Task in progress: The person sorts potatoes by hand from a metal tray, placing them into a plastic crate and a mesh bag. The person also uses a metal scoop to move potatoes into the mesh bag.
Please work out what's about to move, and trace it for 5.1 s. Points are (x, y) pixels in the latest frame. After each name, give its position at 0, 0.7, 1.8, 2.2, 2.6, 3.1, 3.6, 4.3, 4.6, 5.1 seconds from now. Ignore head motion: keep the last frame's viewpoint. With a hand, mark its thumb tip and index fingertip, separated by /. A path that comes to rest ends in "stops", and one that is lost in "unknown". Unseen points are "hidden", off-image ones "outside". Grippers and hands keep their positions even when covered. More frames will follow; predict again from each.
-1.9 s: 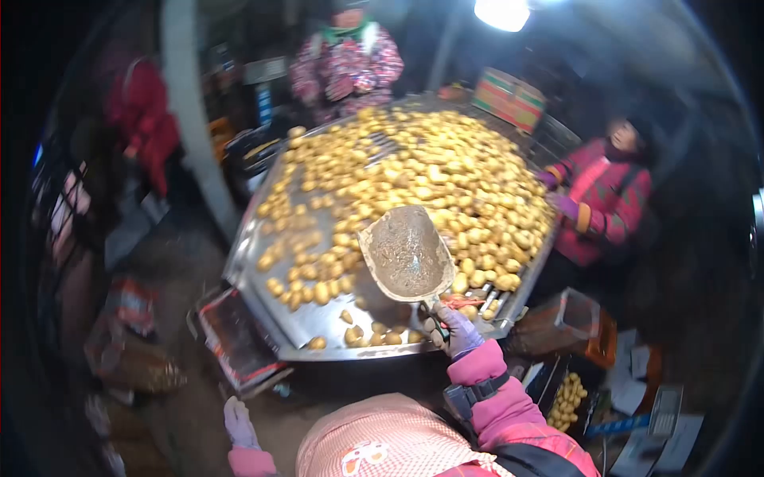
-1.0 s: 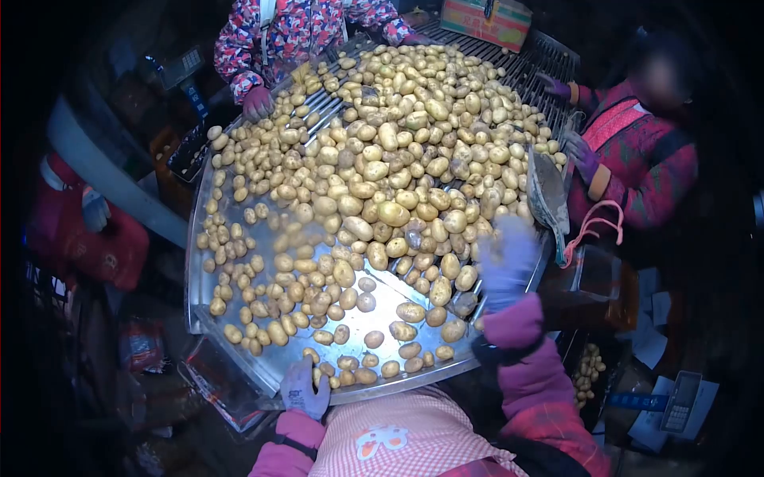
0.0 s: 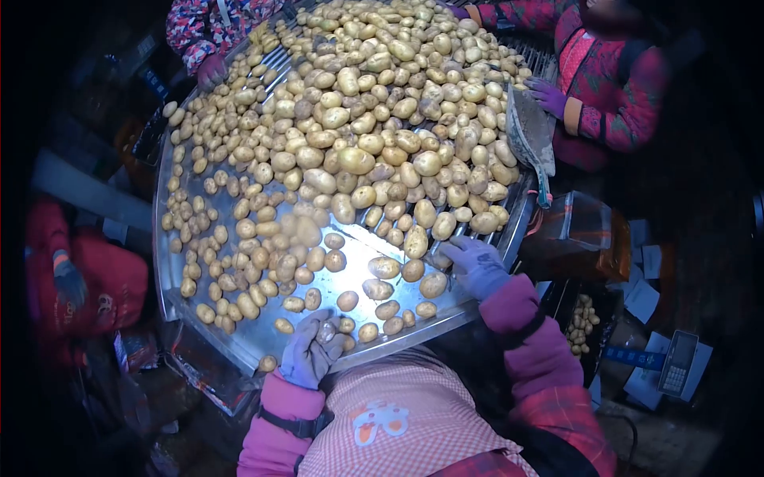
blemished potato: (327, 333) (266, 405) hidden hidden hidden hidden hidden hidden hidden hidden
handful of yellow potatoes: hidden hidden hidden hidden hidden (273, 284) (283, 282) (318, 296) (351, 292) (364, 300)
left hand: (309, 326)/(326, 316) (247, 402)/(269, 388) outside (237, 397)/(226, 387) (269, 361)/(252, 345) (251, 318)/(239, 294) (267, 329)/(254, 304) (252, 305)/(249, 278) (293, 291)/(283, 272) (314, 321)/(306, 291)
right hand: (454, 266)/(445, 242) (277, 416)/(253, 384) (292, 381)/(277, 365) (297, 354)/(294, 335) (299, 283)/(287, 247) (292, 285)/(284, 274) (287, 294)/(288, 265) (331, 286)/(313, 292) (361, 283)/(339, 282) (375, 285)/(342, 283)

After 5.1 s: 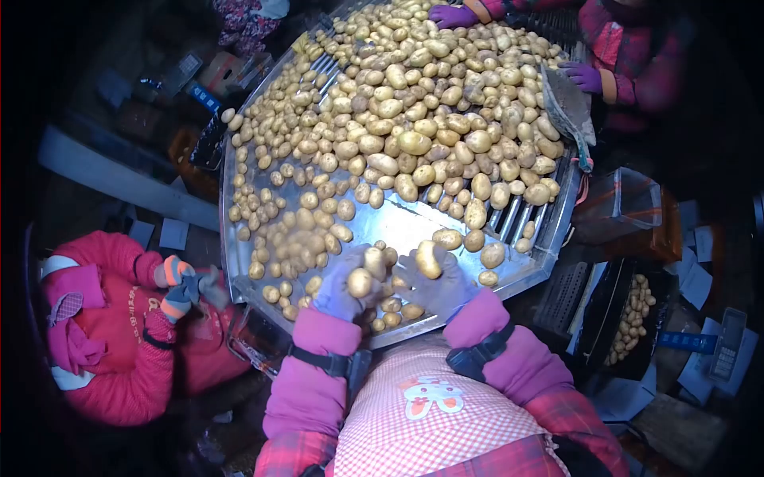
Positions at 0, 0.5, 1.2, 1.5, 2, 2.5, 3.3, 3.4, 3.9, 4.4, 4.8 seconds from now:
handful of yellow potatoes: (429, 260) (483, 284) (653, 313) hidden hidden hidden hidden hidden hidden hidden hidden
oval yellow potato: hidden hidden hidden hidden hidden hidden (393, 226) (409, 225) (403, 244) (397, 261) (426, 255)
left hand: (382, 277)/(375, 252) (461, 242)/(460, 242) (493, 240)/(492, 241) (455, 280)/(457, 264) (369, 331)/(360, 304) (350, 328)/(339, 304) (340, 303)/(334, 290) (351, 283)/(349, 268) (334, 273)/(344, 264) (317, 305)/(343, 311) (350, 303)/(356, 293)
right hand: (438, 249)/(407, 250) (509, 261)/(469, 258) (663, 320)/(654, 304) (632, 276)/(628, 267) (459, 252)/(472, 224) (455, 281)/(461, 268) (392, 206)/(390, 200) (392, 206)/(393, 208) (372, 235)/(373, 226) (421, 281)/(407, 262) (439, 298)/(435, 277)

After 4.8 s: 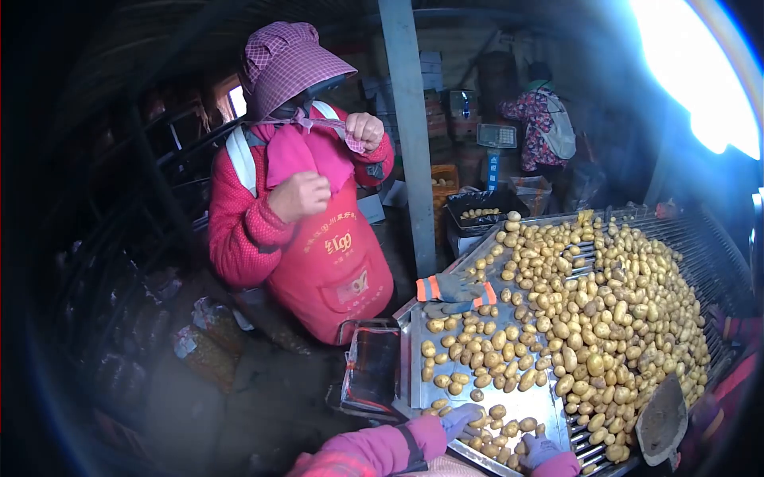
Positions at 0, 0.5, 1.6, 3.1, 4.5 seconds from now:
oval yellow potato: (540, 430) (558, 454) hidden hidden hidden
handful of round potatoes: hidden hidden hidden (537, 467) (524, 431)
left hand: (481, 412)/(482, 410) (522, 414)/(521, 410) (496, 411)/(498, 403) (508, 385)/(516, 372) (524, 412)/(536, 391)
right hand: (518, 459)/(527, 446) (566, 437)/(557, 436) outside (550, 453)/(536, 454) (538, 417)/(524, 410)

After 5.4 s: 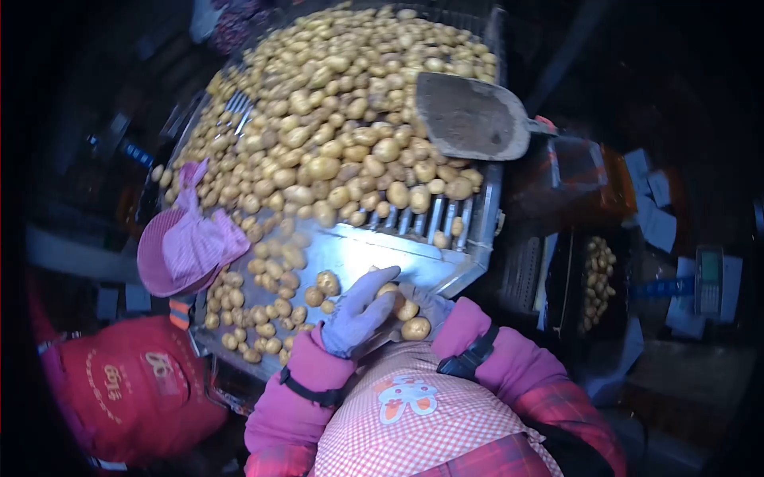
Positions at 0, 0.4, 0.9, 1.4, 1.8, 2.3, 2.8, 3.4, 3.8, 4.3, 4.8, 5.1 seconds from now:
handful of round potatoes: (405, 312) (568, 291) hidden hidden hidden hidden hidden hidden hidden hidden hidden hidden
left hand: (392, 298)/(394, 271) (435, 248)/(444, 245) (335, 307)/(344, 299) (278, 323)/(256, 311) (258, 309)/(241, 295) (243, 295)/(233, 280) (291, 291)/(283, 272) (290, 366)/(273, 347) (289, 367)/(272, 349) (286, 366)/(269, 347) (294, 366)/(283, 350) (299, 364)/(282, 346)
right hand: (403, 311)/(389, 293) (587, 287)/(571, 283) (573, 255)/(569, 249) (426, 256)/(427, 242) (429, 253)/(430, 242) (429, 254)/(429, 242) (429, 252)/(429, 240) (411, 256)/(409, 246) (280, 307)/(280, 293) (281, 270)/(281, 243) (280, 180)/(281, 153) (266, 213)/(254, 178)

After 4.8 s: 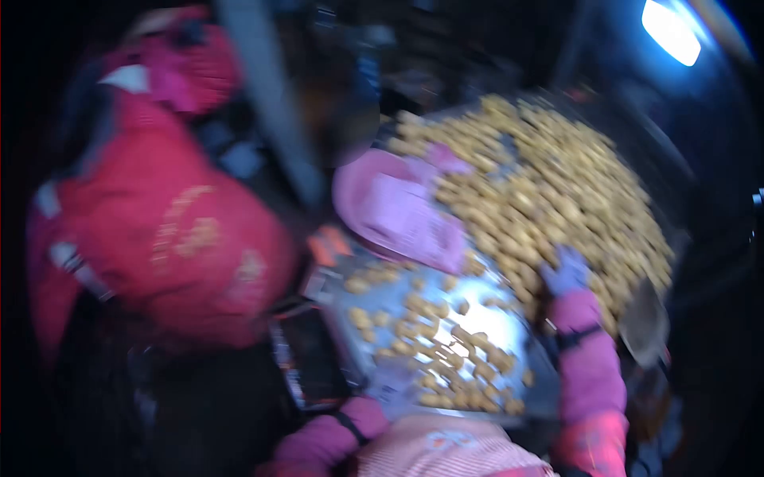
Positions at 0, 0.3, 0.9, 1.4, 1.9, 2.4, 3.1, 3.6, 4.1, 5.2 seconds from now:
large pale potato: hidden hidden (499, 281) (488, 329) (491, 333) (489, 331) (489, 334) (487, 331) (485, 406) (470, 375)
right hand: (542, 264)/(555, 246) (499, 266)/(509, 231) (491, 302)/(499, 274) (491, 342)/(497, 318) (494, 346)/(501, 321) (495, 343)/(501, 318) (494, 351)/(502, 324) (488, 346)/(498, 322) (131, 143)/(102, 116) unknown

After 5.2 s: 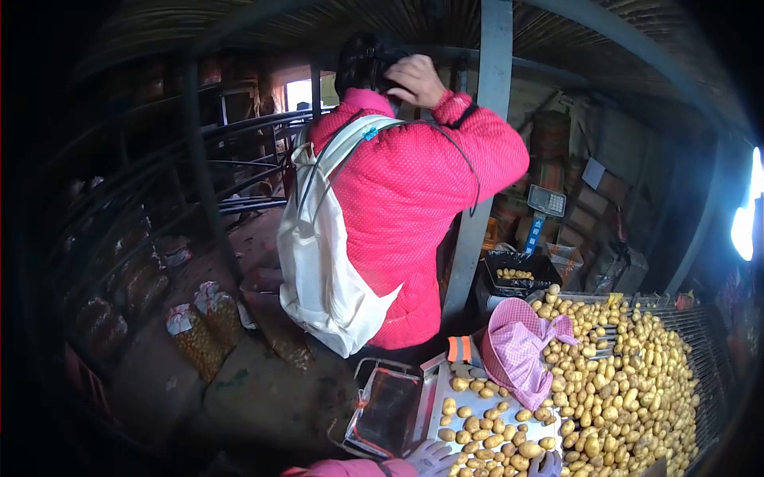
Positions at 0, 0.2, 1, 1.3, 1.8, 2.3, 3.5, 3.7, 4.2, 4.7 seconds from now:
large pale potato: (530, 450) (538, 450) (530, 447) (529, 447) (527, 446) (527, 447) (525, 442) (529, 437) outside outside
small yellow potato: hidden hidden hidden hidden hidden hidden (548, 442) (548, 442) (548, 442) (556, 462)
left hand: (448, 473)/(462, 456) (449, 476)/(459, 457) (435, 464)/(445, 461) (422, 470)/(438, 458) (420, 457)/(439, 452) (437, 473)/(449, 460) (458, 470)/(465, 452) (456, 469)/(463, 453) (543, 446)/(551, 438) (561, 465)/(569, 455)
right hand: (389, 95)/(386, 81) (466, 204)/(468, 180) (539, 455)/(550, 449) (535, 454)/(548, 449) (536, 452)/(549, 447) (534, 452)/(549, 445) (520, 450)/(527, 435) (533, 436)/(528, 434) outside outside

